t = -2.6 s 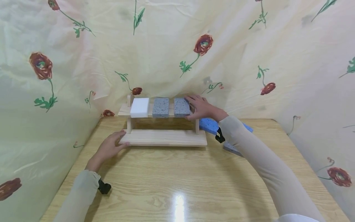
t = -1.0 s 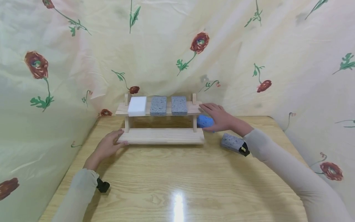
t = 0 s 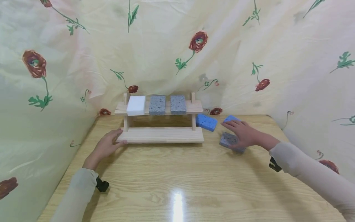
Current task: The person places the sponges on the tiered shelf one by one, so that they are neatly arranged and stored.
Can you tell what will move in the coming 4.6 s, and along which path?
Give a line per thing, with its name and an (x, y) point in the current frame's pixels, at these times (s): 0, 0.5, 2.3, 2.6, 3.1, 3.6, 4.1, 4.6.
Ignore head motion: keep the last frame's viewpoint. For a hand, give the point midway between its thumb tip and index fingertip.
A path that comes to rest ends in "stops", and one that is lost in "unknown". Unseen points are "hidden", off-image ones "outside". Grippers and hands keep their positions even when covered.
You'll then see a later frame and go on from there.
gray speckled sponge: (232, 142) (232, 142) (231, 142) (229, 143) (226, 142) (225, 141) (224, 139) (223, 135)
right hand: (231, 135) (237, 143) (240, 145) (239, 145) (235, 144) (234, 143) (233, 140) (232, 137)

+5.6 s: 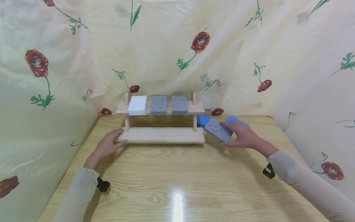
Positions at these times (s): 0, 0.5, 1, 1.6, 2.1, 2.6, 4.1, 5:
gray speckled sponge: (218, 131) (212, 129) (205, 129) (197, 128) (190, 130) (180, 132) (151, 132) (142, 133)
right hand: (228, 134) (222, 133) (215, 132) (207, 132) (199, 134) (188, 136) (160, 136) (150, 136)

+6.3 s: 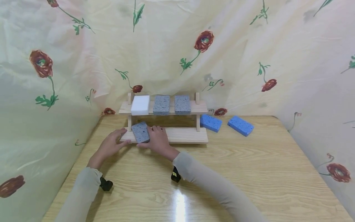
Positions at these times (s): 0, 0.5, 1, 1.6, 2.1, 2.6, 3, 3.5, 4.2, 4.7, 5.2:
right hand: (148, 136) (146, 138) (146, 139) (146, 139) (149, 141) (162, 142) (172, 143) (186, 142) (213, 135) (222, 128) (220, 124)

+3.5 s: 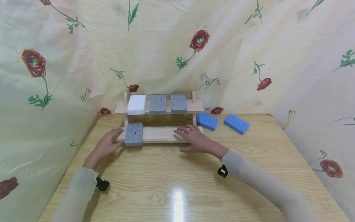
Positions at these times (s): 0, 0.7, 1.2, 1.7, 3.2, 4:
right hand: (183, 141) (209, 134) (218, 126) (216, 122) (212, 123) (211, 127)

